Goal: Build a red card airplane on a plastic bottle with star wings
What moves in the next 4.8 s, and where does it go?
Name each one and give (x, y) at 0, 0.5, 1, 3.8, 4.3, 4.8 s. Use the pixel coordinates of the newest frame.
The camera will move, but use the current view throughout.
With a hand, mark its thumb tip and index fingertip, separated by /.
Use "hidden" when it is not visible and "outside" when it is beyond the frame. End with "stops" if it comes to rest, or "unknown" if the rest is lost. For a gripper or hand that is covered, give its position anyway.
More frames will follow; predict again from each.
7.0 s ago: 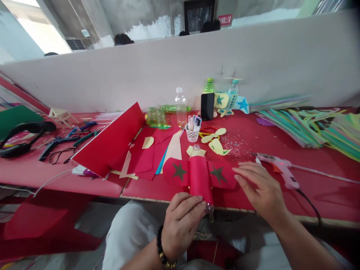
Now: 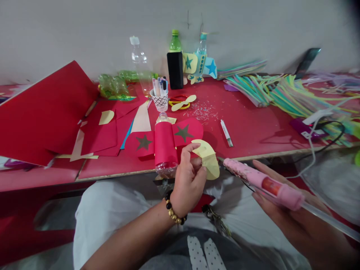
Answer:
pink hot glue gun: (264, 184) (254, 184) (260, 187) (259, 194) (267, 187) (256, 184)

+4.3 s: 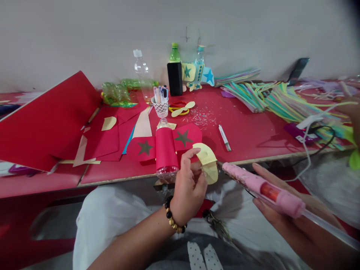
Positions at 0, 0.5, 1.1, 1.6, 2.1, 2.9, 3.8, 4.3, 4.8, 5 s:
yellow card tail piece with green stars: (208, 162) (208, 161) (208, 164) (167, 152) (157, 142) (154, 152) (155, 143) (160, 158) (159, 160) (159, 161)
pink hot glue gun: (263, 189) (253, 186) (262, 139) (237, 131) (233, 133) stops
left hand: (208, 173)/(201, 152) (209, 173)/(201, 153) (208, 174)/(199, 153) (167, 161)/(154, 135) (148, 158)/(150, 126) (141, 158)/(146, 127) (142, 159)/(145, 130) (144, 162)/(149, 161) (146, 172)/(154, 170) (147, 172)/(156, 170)
right hand: (260, 203)/(256, 171) (253, 198)/(252, 165) (262, 151)/(263, 127) (241, 135)/(235, 126) (216, 126)/(211, 113) (168, 142)/(164, 147) (166, 136)/(156, 137) (175, 157)/(169, 162) (179, 163)/(167, 163) (178, 164)/(166, 164)

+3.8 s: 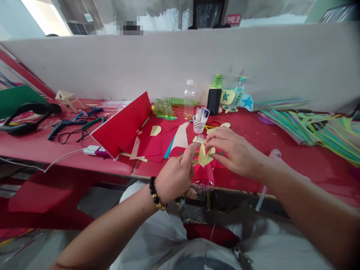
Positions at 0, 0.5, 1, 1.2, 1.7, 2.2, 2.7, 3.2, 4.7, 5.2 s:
yellow card tail piece with green stars: (204, 157) (204, 170) (202, 172) (202, 172) (203, 172) (202, 173) (204, 173) (204, 173) (212, 173) (211, 174)
left hand: (189, 167)/(199, 144) (191, 170)/(197, 170) (190, 179)/(199, 179) (190, 179)/(199, 179) (191, 179)/(200, 179) (192, 180)/(201, 180) (195, 182)/(202, 182) (196, 183)/(203, 182) (204, 189)/(210, 180) (204, 190)/(208, 183)
right hand: (215, 153)/(207, 152) (218, 172)/(211, 175) (220, 179)/(209, 176) (219, 179)/(208, 177) (219, 181)/(209, 177) (219, 181)/(208, 178) (220, 181)/(210, 178) (219, 182)/(209, 176) (222, 182)/(217, 169) (223, 173)/(223, 163)

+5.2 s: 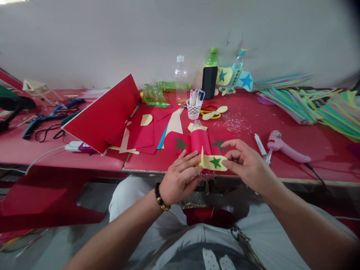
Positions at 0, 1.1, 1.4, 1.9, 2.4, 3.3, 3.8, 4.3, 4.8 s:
yellow card tail piece with green stars: (208, 161) (208, 160) (208, 161) (205, 161) (205, 161) (201, 159) (209, 159) (211, 158) (204, 160)
left hand: (201, 179)/(205, 172) (201, 179)/(204, 172) (201, 178)/(204, 172) (201, 178)/(205, 172) (200, 178)/(205, 172) (199, 178)/(206, 167) (202, 179)/(209, 161) stops
right hand: (221, 160)/(221, 149) (221, 158)/(216, 150) (220, 158)/(211, 156) (222, 162)/(204, 157) (220, 165)/(205, 158) (222, 183)/(204, 159) (222, 186)/(208, 160) (220, 185)/(206, 161) (218, 185)/(209, 159)

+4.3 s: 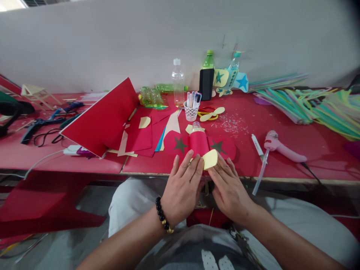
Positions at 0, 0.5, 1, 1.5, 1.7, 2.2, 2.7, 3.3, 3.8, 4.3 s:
plastic bottle with red card and star wings: (199, 145) (199, 145) (199, 145) (199, 145) (199, 145) (199, 145) (199, 145) (200, 147) (217, 114) (218, 115)
yellow card tail piece with green stars: (208, 160) (202, 162) (201, 161) (207, 160) (207, 162) (199, 161) (199, 165) (202, 166) (211, 136) (212, 133)
left hand: (201, 180)/(206, 161) (199, 182)/(204, 161) (200, 185)/(203, 164) (201, 181)/(203, 162) (199, 179)/(204, 162) (196, 182)/(200, 163) (167, 169)/(168, 155) (163, 167)/(165, 157) (165, 168)/(167, 158) (174, 150)/(171, 139)
right hand: (217, 187)/(203, 163) (216, 187)/(205, 161) (218, 188)/(204, 162) (214, 188)/(202, 167) (214, 187)/(201, 168) (213, 190)/(201, 163) (218, 130)/(215, 123) (194, 120)/(196, 122) (226, 81)/(227, 79) (225, 84)/(226, 79)

